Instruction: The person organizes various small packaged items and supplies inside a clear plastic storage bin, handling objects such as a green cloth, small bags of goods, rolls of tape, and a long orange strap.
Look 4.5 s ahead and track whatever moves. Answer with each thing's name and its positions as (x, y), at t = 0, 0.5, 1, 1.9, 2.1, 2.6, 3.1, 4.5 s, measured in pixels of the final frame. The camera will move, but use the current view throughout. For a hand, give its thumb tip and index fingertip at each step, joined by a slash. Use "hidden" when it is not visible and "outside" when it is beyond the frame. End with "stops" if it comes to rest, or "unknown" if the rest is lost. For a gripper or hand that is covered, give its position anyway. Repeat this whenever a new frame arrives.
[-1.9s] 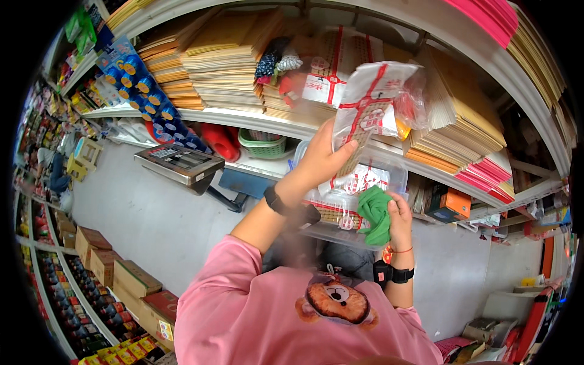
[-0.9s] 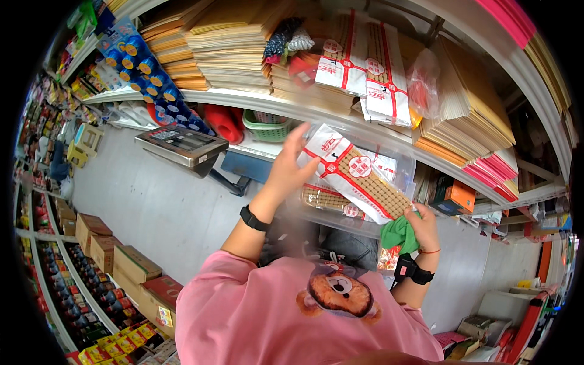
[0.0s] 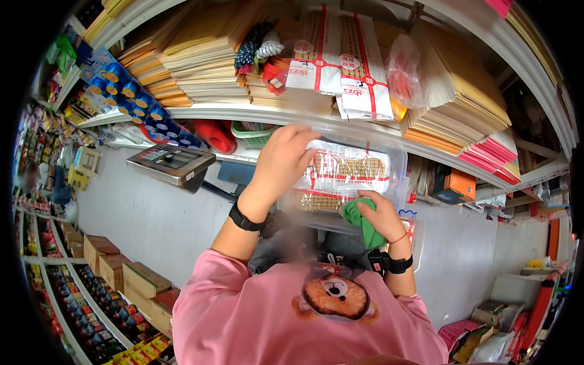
white and red chopstick pack: (363, 68) (363, 68) (346, 92) (337, 197) (341, 197) (337, 194) (336, 195) (321, 202)
white and red chopstick pack: (316, 52) (316, 52) (316, 52) (316, 52) (316, 52) (316, 52) (316, 52) (321, 108)
green cloth: (363, 220) (355, 218) (354, 208) (402, 205) (408, 205) (351, 222) (347, 220) (347, 206)
left hand: (314, 153)/(319, 131) (358, 115)/(360, 99) (307, 130)/(309, 128) (290, 185)/(299, 189) (305, 189)/(313, 189) (315, 193)/(312, 184) (317, 197)/(314, 182) (269, 143)/(264, 118)
right hand: (359, 206)/(359, 193) (357, 208)/(356, 190) (365, 201)/(374, 173) (417, 193)/(418, 177) (429, 197)/(430, 181) (349, 205)/(343, 188) (345, 205)/(339, 190) (356, 196)/(348, 171)

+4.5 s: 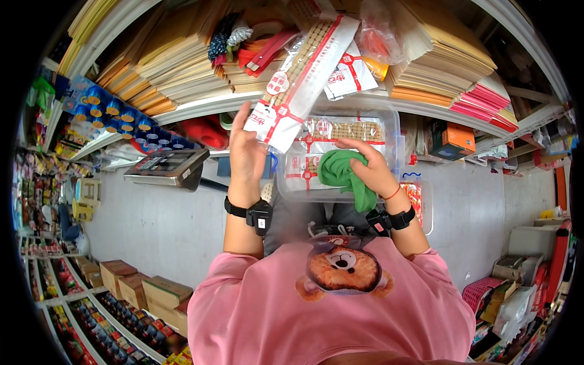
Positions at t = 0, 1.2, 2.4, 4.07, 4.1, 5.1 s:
white and red chopstick pack: (301, 82) (339, 128) (374, 125) stops
white and red chopstick pack: (347, 71) (347, 71) (323, 99) (332, 168) stops
green cloth: (347, 175) (362, 191) (366, 182) (361, 186) (361, 186) (365, 171)
left hand: (256, 127)/(248, 104) (300, 116)/(302, 109) (287, 156)/(294, 146) (279, 103)/(267, 76) (276, 98)/(264, 71) (371, 110)/(387, 81)
right hand: (354, 163)/(341, 140) (357, 169)/(351, 151) (375, 150)/(364, 132) (359, 170)/(352, 161) (358, 171)/(351, 161) (371, 152)/(367, 138)

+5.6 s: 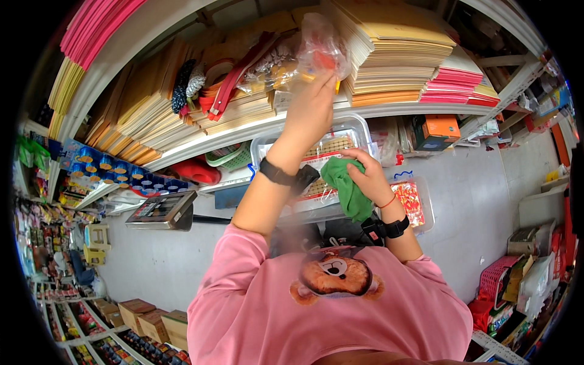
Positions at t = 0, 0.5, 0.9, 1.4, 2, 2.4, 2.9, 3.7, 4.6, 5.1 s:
green cloth: (346, 186) (346, 187) (333, 201) (349, 210) (358, 197) (352, 200) (349, 194) (351, 199) (362, 201) (357, 197)
clear bag of pink-red items: (322, 49) (321, 50) (319, 144) (323, 176) (341, 149) (334, 152) (320, 156) (308, 159) stops
dark red zippers: (239, 71) (239, 71) (239, 71) (239, 71) (239, 71) (239, 71) (244, 66) (268, 154) (312, 197) (287, 208)
left hand: (329, 99)/(338, 77) (337, 109)/(331, 78) (316, 163)/(307, 146) (290, 221)/(293, 199) (338, 162)/(343, 149) (310, 139)/(311, 127) (234, 102)/(226, 87) (232, 153)/(245, 137) (288, 193)/(297, 187) (244, 144)/(234, 125)
right hand: (350, 167)/(342, 152) (350, 168)/(345, 145) (336, 173)/(340, 142) (340, 179)/(338, 162) (348, 171)/(351, 142) (341, 177)/(342, 155) (343, 173)/(338, 155) (343, 178)/(336, 151) (357, 173)/(349, 158) (357, 175)/(345, 166)

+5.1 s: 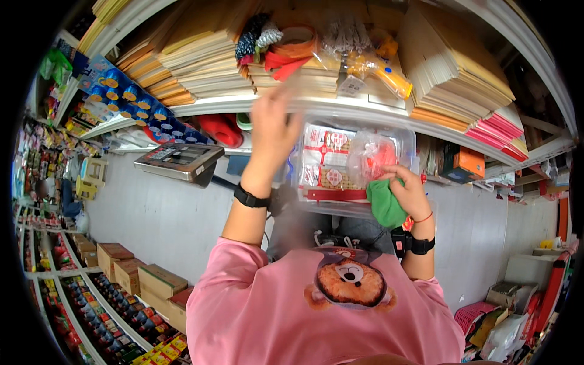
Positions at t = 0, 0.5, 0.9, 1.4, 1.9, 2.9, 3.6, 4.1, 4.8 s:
green cloth: (385, 202) (377, 203) (374, 196) (376, 184) (366, 183) (362, 198) (363, 196) (372, 172) (352, 195)
dark blue speckled cord bundle: (249, 38) (252, 32) (239, 42) (310, 79) (354, 151) (361, 148) stops
white speckled cord bundle: (269, 36) (269, 36) (269, 36) (269, 36) (269, 36) (269, 36) (273, 29) (352, 125) (349, 147)
left hand: (298, 115)/(296, 93) (262, 55)/(255, 41) (245, 70)/(230, 68) (291, 114)/(279, 111) (349, 180)/(344, 152) (290, 100)/(286, 87) (263, 43)/(250, 42) (329, 146)/(311, 145) (334, 165)/(334, 147)
right hand: (392, 181)/(383, 169) (382, 181)/(374, 171) (385, 174)/(378, 162) (398, 164)/(395, 150) (374, 179)/(371, 166) (368, 187)/(358, 174) (370, 186)/(359, 172) (383, 166)/(385, 146) (362, 189)/(348, 175)

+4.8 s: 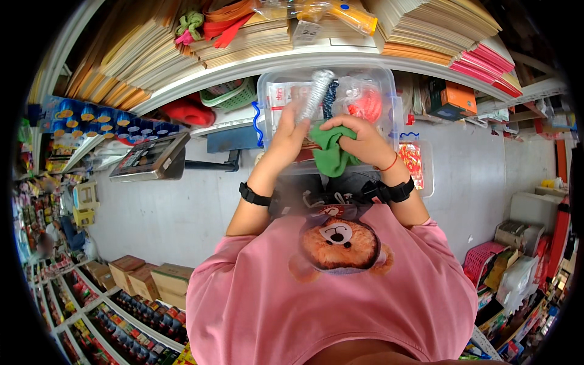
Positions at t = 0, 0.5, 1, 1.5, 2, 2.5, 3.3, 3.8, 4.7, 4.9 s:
green and pink lace bundles: (188, 28) (188, 28) (191, 22) (184, 34) (329, 122) (321, 123) (298, 105) stops
clear bag of white elastic cord: (278, 6) (278, 6) (278, 6) (278, 6) (278, 6) (278, 6) (278, 6) (278, 6) outside outside
left hand: (307, 121)/(303, 101) (265, 84)/(262, 69) (202, 38)/(192, 23) (188, 55)/(177, 50) (309, 129)/(309, 115) (317, 136)/(303, 126) (249, 45)/(228, 23) (239, 26)/(221, 4) (267, 9)/(265, 6) (252, 37)/(252, 35)
right hand: (343, 141)/(324, 129) (346, 142)/(330, 130) (343, 143)/(328, 133) (348, 137)/(332, 126) (336, 127)/(335, 109) (326, 134)/(331, 110) (329, 141)/(327, 126) (333, 140)/(330, 127) (335, 136)/(333, 126) (336, 130)/(331, 123)

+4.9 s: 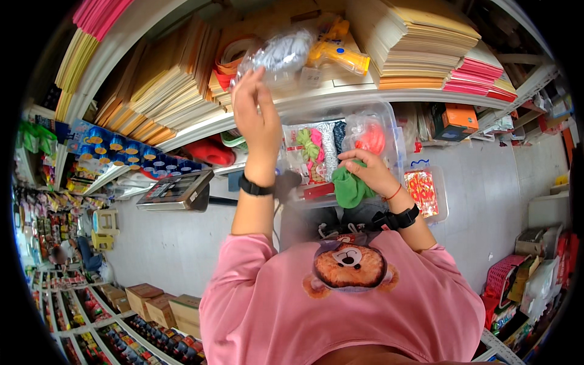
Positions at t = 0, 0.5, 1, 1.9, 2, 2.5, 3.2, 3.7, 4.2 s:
green cloth: (350, 185) (364, 191) (364, 187) (365, 181) (350, 189) (369, 192) (374, 199) (378, 188) (378, 170)
clear bag of pink-red items: (367, 136) (367, 136) (367, 136) (348, 133) (326, 137) hidden hidden (302, 148) (363, 140)
clear bag of white elastic cord: (278, 57) (355, 141) (330, 151) (286, 137) (273, 129) (321, 149) (364, 143) stops
left hand: (264, 87)/(264, 85) (323, 181)/(322, 175) (319, 161)/(300, 132) (277, 149)/(251, 128) (264, 147)/(236, 128) (308, 149)/(294, 132) (343, 167)/(348, 146) (290, 148)/(292, 130) (362, 178)/(372, 150)
right hand: (346, 165)/(341, 159) (367, 145)/(358, 141) (351, 167)/(354, 150) (358, 154)/(354, 140) (341, 166)/(334, 153) (359, 163)/(349, 160) (360, 174)/(354, 163) (370, 158)/(369, 142) (381, 144)/(385, 132)

